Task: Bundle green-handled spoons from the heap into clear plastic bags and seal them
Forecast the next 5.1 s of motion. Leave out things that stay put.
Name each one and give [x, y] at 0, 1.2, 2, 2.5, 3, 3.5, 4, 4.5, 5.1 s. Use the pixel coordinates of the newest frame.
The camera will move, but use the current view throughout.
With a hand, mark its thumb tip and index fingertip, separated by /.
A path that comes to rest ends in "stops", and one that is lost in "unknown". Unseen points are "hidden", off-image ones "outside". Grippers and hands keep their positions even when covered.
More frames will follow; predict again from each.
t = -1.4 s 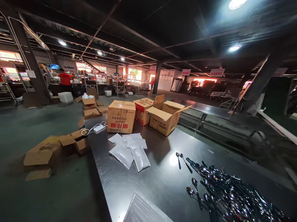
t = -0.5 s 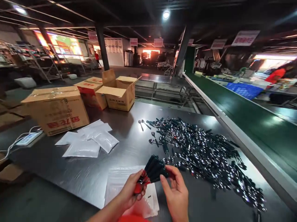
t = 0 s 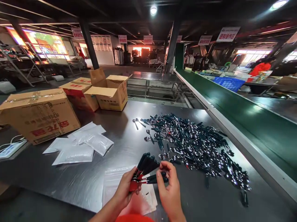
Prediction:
bundle of green-handled spoons: [145, 170] [149, 179] [136, 168] [134, 164] [148, 169] [147, 175] [147, 176] [147, 181] [149, 184]
green-handled spoon: hidden hidden [170, 157] [172, 166] [154, 182] hidden hidden hidden hidden
left hand: [137, 166]/[141, 176] [140, 172]/[144, 183] [134, 167]/[132, 176] [130, 164]/[132, 169] [138, 167]/[142, 171] [138, 169]/[141, 177] [138, 170]/[141, 179] [141, 174]/[142, 184] [142, 175]/[144, 187]
right hand: [160, 171]/[161, 165] [163, 173]/[158, 165] [173, 164]/[171, 160] [179, 172]/[177, 171] [165, 180]/[162, 181] [160, 175]/[162, 175] [158, 177]/[160, 168] [160, 176]/[158, 165] [162, 179]/[161, 166]

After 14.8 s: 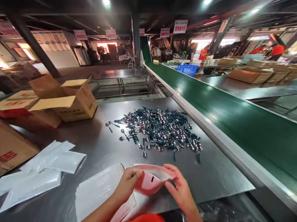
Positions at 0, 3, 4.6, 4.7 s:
translucent white plastic bag: [151, 179] [82, 145] stops
left hand: [144, 169]/[143, 185] [123, 166]/[118, 156] [132, 169]/[130, 163] [132, 163]/[130, 157]
right hand: [165, 182]/[162, 168] [152, 160]/[154, 154] [153, 132]/[151, 131] unknown

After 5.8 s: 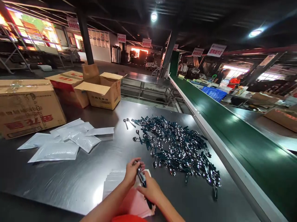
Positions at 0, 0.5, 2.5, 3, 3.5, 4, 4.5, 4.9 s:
bundle of green-handled spoons: [143, 182] [148, 176] [138, 156] [148, 174] [150, 178] [149, 178] [141, 173] [137, 174]
left hand: [142, 161]/[139, 158] [138, 168]/[139, 166] [134, 159]/[136, 166] [145, 172]/[148, 175] [144, 171]/[152, 181] [143, 174]/[149, 186] unknown
right hand: [139, 187]/[141, 175] [159, 164]/[157, 168] [171, 146]/[169, 150] [158, 156]/[160, 156] [161, 159]/[168, 160] [150, 170]/[152, 160] [145, 171]/[143, 168] [159, 187]/[160, 185]

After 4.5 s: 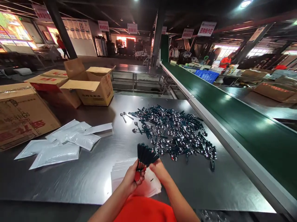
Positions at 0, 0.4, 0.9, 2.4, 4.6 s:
bundle of green-handled spoons: [144, 160] [141, 161] [133, 156] [143, 166] [151, 171]
green-handled spoon: hidden [161, 163] [173, 165] hidden hidden
right hand: [147, 157]/[145, 155] [163, 169]/[164, 167] [182, 161]/[180, 162] [153, 159]/[155, 164] [158, 157]/[159, 160]

